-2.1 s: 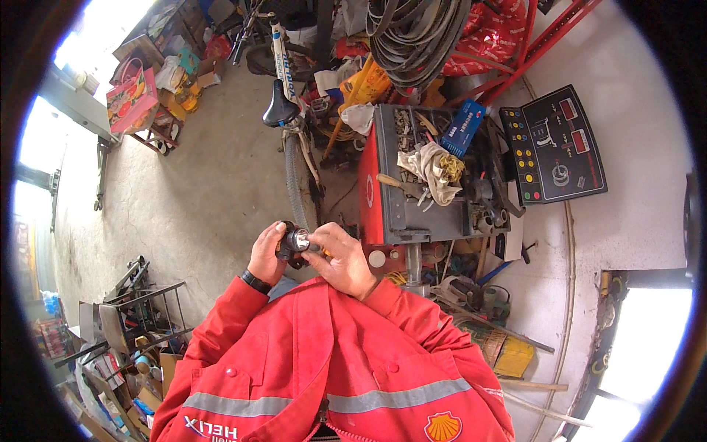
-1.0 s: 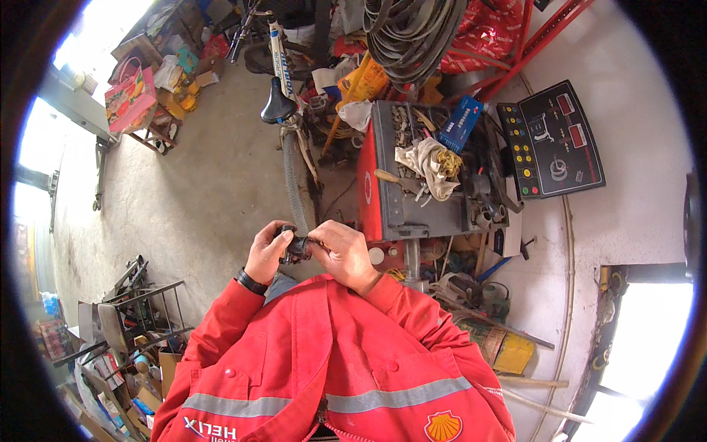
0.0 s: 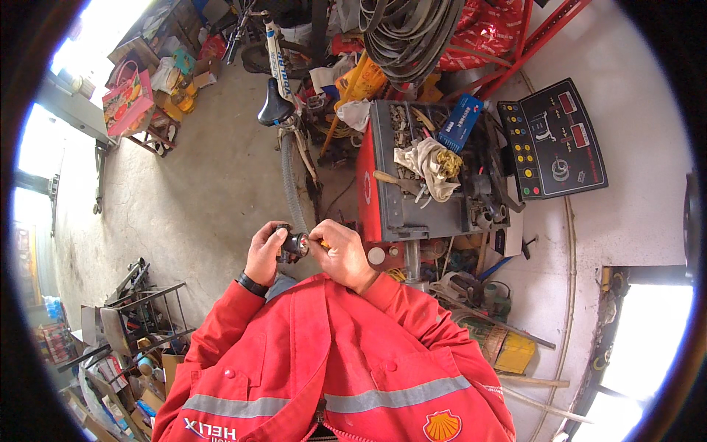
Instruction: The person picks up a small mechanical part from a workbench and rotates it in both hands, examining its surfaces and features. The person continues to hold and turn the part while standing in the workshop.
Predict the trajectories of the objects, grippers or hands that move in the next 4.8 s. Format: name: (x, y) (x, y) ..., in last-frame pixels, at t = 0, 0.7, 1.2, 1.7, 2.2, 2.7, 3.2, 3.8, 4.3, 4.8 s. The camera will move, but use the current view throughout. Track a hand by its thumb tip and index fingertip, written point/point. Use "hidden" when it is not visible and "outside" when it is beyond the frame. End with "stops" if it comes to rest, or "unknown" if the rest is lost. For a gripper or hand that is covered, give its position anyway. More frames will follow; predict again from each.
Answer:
left hand: (282, 228)/(287, 226) (285, 231)/(286, 225) (283, 234)/(284, 225) (275, 233)/(276, 223) (279, 233)/(277, 222) (279, 233)/(280, 227) (278, 230)/(286, 238) (277, 232)/(290, 242) (276, 230)/(295, 234) (286, 236)/(294, 225)
right hand: (309, 243)/(314, 240) (312, 242)/(312, 236) (309, 243)/(310, 237) (305, 253)/(304, 244) (301, 254)/(301, 252) (303, 258)/(301, 255) (305, 262)/(302, 257) (307, 255)/(306, 251) (294, 269)/(291, 234) (299, 259)/(302, 231)

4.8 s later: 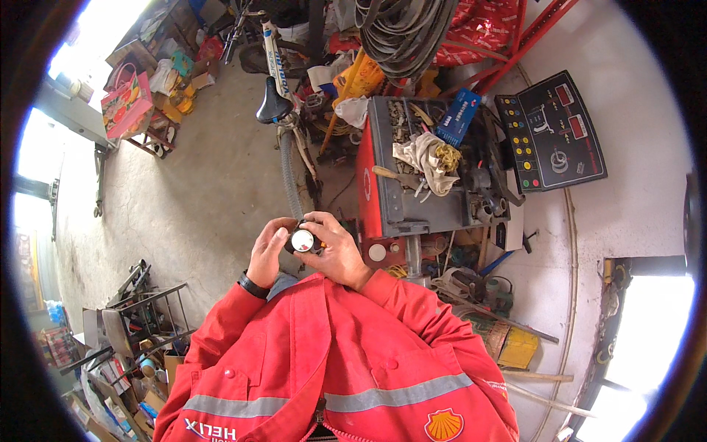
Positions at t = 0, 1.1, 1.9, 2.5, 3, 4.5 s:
left hand: (286, 232)/(293, 221) (293, 246)/(300, 228) (295, 246)/(294, 237) stops
right hand: (299, 254)/(302, 226) (304, 257)/(311, 216) (309, 248)/(316, 220) (309, 250)/(316, 222) (307, 253)/(313, 224) (310, 246)/(319, 216)

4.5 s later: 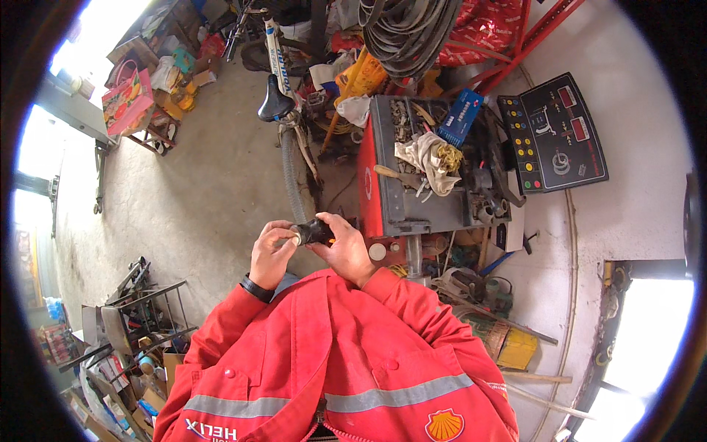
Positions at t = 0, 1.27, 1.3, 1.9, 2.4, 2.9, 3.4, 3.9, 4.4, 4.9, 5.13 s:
black cylindrical part with shiny end: (312, 233) (307, 245) (308, 245) (312, 237) (312, 241) (315, 243) (313, 247) (314, 248) (317, 249) stops
left hand: (294, 241)/(293, 237) (294, 235)/(295, 229) (294, 235)/(295, 229) (302, 249)/(303, 238) (299, 246)/(298, 238) (300, 248)/(300, 243) (294, 249)/(296, 245) (294, 253)/(294, 248) (301, 250)/(303, 246) (308, 250)/(307, 245) (310, 251)/(308, 246)
right hand: (311, 245)/(320, 215) (315, 249)/(302, 234) (313, 253)/(301, 234) (315, 247)/(309, 225) (312, 253)/(310, 229) (313, 259)/(312, 236) (312, 262)/(310, 242) (310, 264)/(309, 242) (313, 261)/(313, 239) (316, 258)/(317, 238) (320, 260)/(320, 239)

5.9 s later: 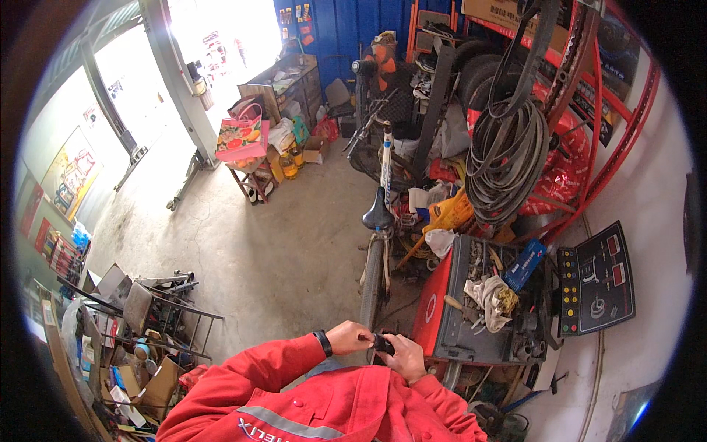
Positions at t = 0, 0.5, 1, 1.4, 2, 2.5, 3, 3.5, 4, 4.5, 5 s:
left hand: (370, 347)/(369, 342) (368, 343)/(368, 340) (371, 343)/(371, 340) (370, 345)/(369, 341) (367, 343)/(361, 340) (356, 344)/(354, 340) (360, 342)/(366, 330) (371, 354)/(366, 337) (366, 350)/(361, 337) (363, 344)/(361, 333) (364, 345)/(362, 334)

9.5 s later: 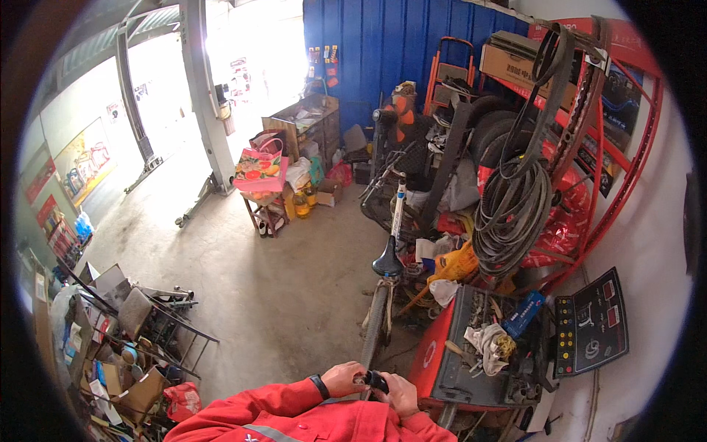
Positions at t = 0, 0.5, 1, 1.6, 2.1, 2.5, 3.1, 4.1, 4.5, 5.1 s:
left hand: (369, 388)/(363, 376) (368, 385)/(368, 370) (371, 384)/(371, 368) (372, 385)/(372, 370) (374, 383)/(375, 368) (374, 383)/(376, 367) (378, 380)/(378, 367) (381, 376)/(380, 366) stops

